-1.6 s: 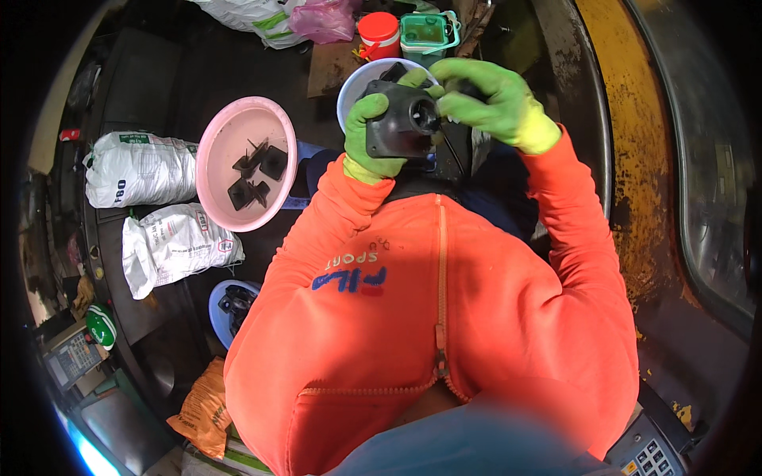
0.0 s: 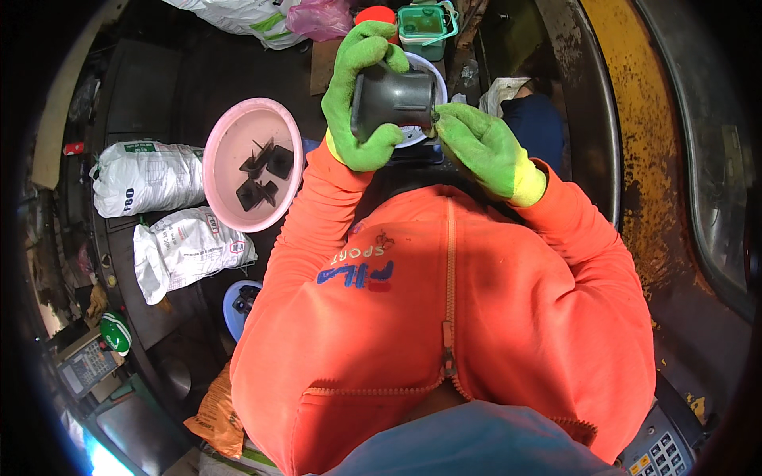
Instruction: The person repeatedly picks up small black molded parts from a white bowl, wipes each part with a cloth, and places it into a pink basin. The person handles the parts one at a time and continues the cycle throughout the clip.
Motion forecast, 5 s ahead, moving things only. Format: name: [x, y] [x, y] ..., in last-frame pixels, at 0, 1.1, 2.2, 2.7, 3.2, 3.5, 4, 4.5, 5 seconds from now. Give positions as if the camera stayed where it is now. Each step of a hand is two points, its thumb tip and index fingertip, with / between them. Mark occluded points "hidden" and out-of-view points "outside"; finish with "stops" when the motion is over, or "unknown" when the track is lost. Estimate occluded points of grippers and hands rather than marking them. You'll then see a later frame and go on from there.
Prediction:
black plastic horn part: [391, 101] [264, 304] hidden hidden hidden hidden hidden hidden hidden
black plastic horn part: hidden [376, 99] [378, 101] [415, 94] [440, 105] [447, 125] [467, 99] [460, 106] [455, 124]
black-handled trimming knife: [437, 133] [478, 99] [481, 117] hidden hidden hidden hidden hidden hidden
left hand: [407, 139]/[376, 40] [256, 312]/[262, 301] [387, 110]/[376, 97] [423, 115]/[403, 73] [458, 117]/[437, 86] [460, 147]/[463, 111] [447, 122]/[457, 57] [479, 119]/[458, 76] [471, 151]/[476, 105]
right hand: [436, 124]/[421, 125] [473, 72]/[459, 78] [475, 102]/[467, 97] [421, 105]/[413, 81] [409, 120]/[411, 95] [426, 168]/[411, 126] [425, 125]/[417, 86] [426, 127]/[427, 89] [432, 170]/[416, 115]

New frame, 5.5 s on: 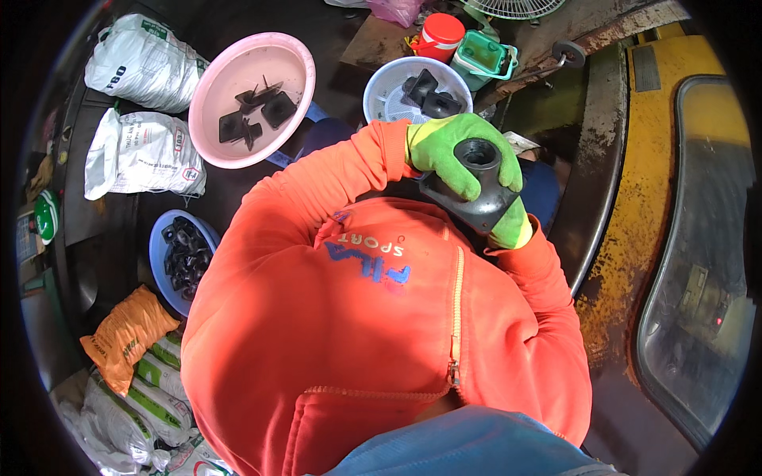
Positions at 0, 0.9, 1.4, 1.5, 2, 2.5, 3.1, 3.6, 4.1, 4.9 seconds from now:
black plastic horn part: [475, 174] [505, 168] [489, 173] [488, 170] [499, 152] [453, 84] [368, 128] [402, 105] [405, 83] [447, 121]
bent metal rod: [541, 74] [541, 74] [541, 74] [541, 74] [541, 74] [541, 74] [541, 74] [552, 68] [505, 94] [460, 133]
left hand: [466, 217]/[511, 192] [508, 194]/[529, 158] [481, 205]/[513, 178] [480, 197]/[514, 170] [510, 177]/[517, 137] [447, 79]/[460, 70] [379, 148]/[378, 116] [417, 131]/[413, 93] [435, 100]/[430, 65] [462, 125]/[465, 93]
right hand: [431, 188]/[434, 147] [465, 177]/[476, 133] [451, 196]/[453, 150] [450, 183]/[457, 140] [465, 150]/[475, 121] [488, 145]/[493, 123] [556, 76]/[562, 74] [527, 62]/[529, 70] [483, 134]/[479, 124] [470, 163]/[470, 153]

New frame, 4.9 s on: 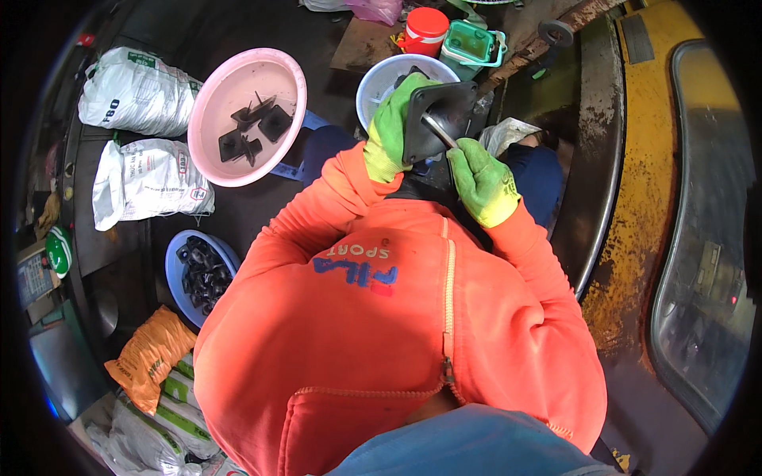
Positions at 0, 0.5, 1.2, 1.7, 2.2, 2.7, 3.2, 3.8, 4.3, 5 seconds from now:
black plastic horn part: [436, 119] [430, 109] [434, 115] [442, 132] [376, 128] [382, 135] [409, 104] [474, 119] [477, 127] [457, 189]
bent metal rod: [443, 134] [498, 132] [532, 142] [455, 139] [558, 53] [539, 49] [532, 56] stops
left hand: [451, 121]/[450, 89] [427, 124]/[429, 78] [427, 135]/[434, 87] [431, 131]/[441, 93] [360, 117]/[378, 108] [377, 132]/[386, 115] [393, 88]/[404, 71] [483, 153]/[494, 87] [491, 152]/[491, 101] [429, 225]/[485, 202]
right hand: [464, 159]/[464, 149] [495, 165]/[494, 157] [510, 169]/[504, 151] [471, 165]/[469, 154] [536, 62]/[529, 63] [512, 57]/[524, 56] [539, 53]/[549, 53] [505, 113]/[484, 95] [476, 121]/[468, 97] [415, 198]/[414, 141]

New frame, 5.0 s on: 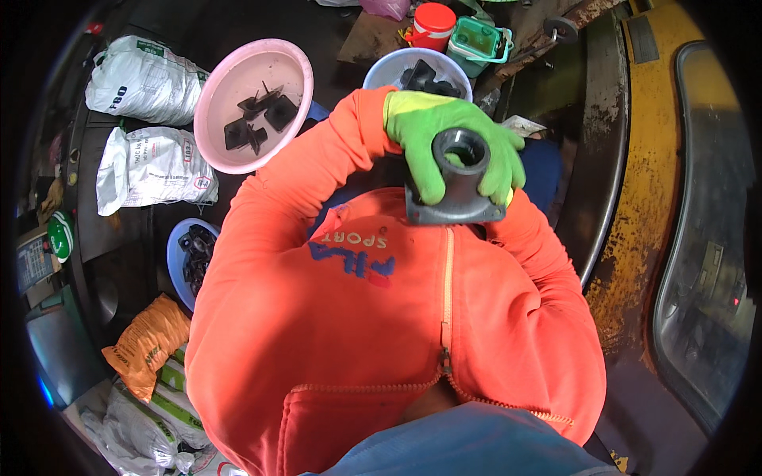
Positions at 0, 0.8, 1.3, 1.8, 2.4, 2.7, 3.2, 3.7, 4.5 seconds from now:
black plastic horn part: [458, 173] [489, 146] [471, 168] [490, 130] [481, 148] [476, 130] [484, 133] [477, 144] [476, 131]
left hand: [429, 207]/[485, 187] [498, 174]/[516, 131] [447, 205]/[492, 183] [501, 153]/[510, 111] [486, 180]/[507, 143] [486, 161]/[506, 125] [494, 157]/[503, 114] [487, 171]/[502, 131] [481, 164]/[503, 121]
right hand: [417, 185]/[417, 127] [452, 159]/[455, 110] [439, 180]/[435, 137] [464, 126]/[465, 91] [445, 175]/[441, 128] [471, 138]/[464, 101] [451, 140]/[452, 109] [449, 165]/[441, 125] [465, 145]/[459, 108]

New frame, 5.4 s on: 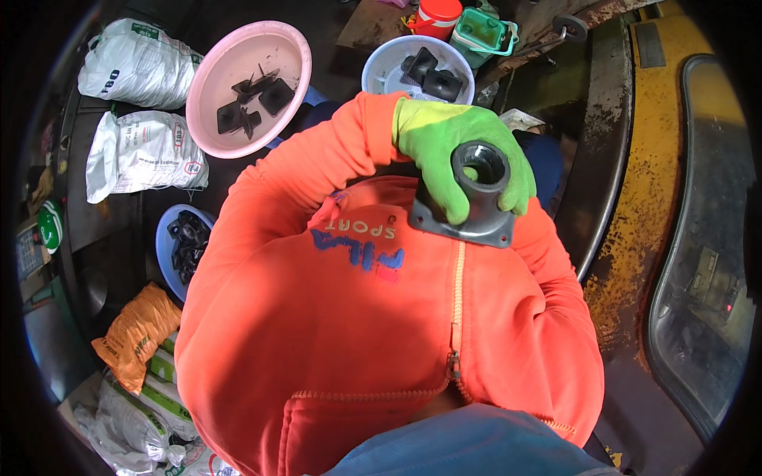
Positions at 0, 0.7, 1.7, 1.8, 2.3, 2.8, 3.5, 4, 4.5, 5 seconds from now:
black plastic horn part: [474, 188] [492, 132] [458, 87] [440, 76] [437, 85] [446, 58] [457, 77] [471, 88] [440, 87] [442, 75]
black-handled trimming knife: hidden hidden [478, 126] [499, 97] [484, 96] [475, 98] [489, 146] [520, 100] [489, 94] [474, 101]
left hand: [453, 222]/[504, 203] [501, 163]/[520, 121] [453, 52]/[472, 28] [426, 50]/[457, 42] [424, 45]/[465, 56] [443, 70]/[458, 24] [452, 111]/[459, 42] [449, 138]/[470, 34] [420, 54]/[471, 45] [431, 74]/[468, 20]
right hand: [434, 194]/[433, 139] [455, 149]/[463, 99] [483, 100]/[470, 87] [490, 91]/[495, 76] [486, 105]/[484, 86] [473, 109]/[470, 89] [488, 111]/[460, 125] [491, 100]/[490, 74] [494, 100]/[485, 77] [475, 117]/[475, 97]

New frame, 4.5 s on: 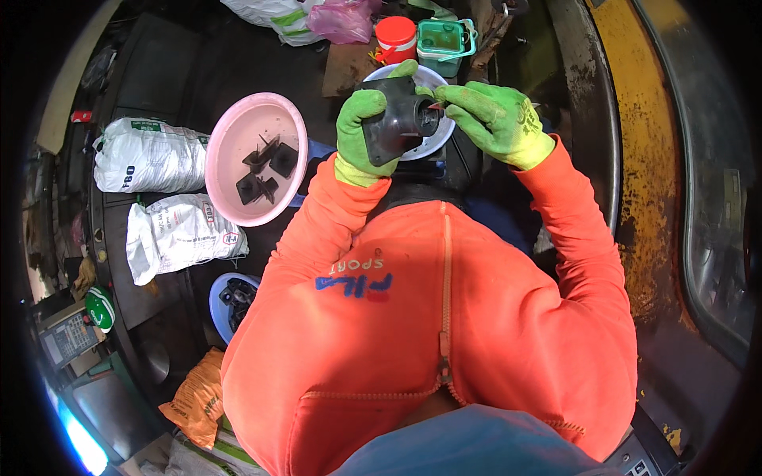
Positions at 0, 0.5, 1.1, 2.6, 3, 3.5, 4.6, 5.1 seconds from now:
black plastic horn part: [398, 118] [385, 111] [383, 108] [300, 210] hidden hidden hidden hidden
black plastic horn part: [401, 96] [401, 96] [401, 96] [401, 96] [401, 96] [401, 96] [450, 113] [475, 123]
black-handled trimming knife: [443, 107] [433, 119] [428, 124] [483, 136] [478, 125] [494, 122] hidden hidden
left hand: [366, 97]/[412, 67] [368, 118]/[393, 48] [389, 146]/[358, 37] [275, 199]/[291, 190] [234, 302]/[249, 296] [361, 113]/[368, 105] [468, 129]/[449, 83] [498, 138]/[471, 98]
right hand: [449, 110]/[433, 92] [439, 133]/[432, 115] [431, 143]/[420, 120] [459, 108]/[454, 104] [465, 99]/[457, 101] [496, 103]/[488, 105] [491, 105]/[469, 93] [461, 120]/[454, 109]

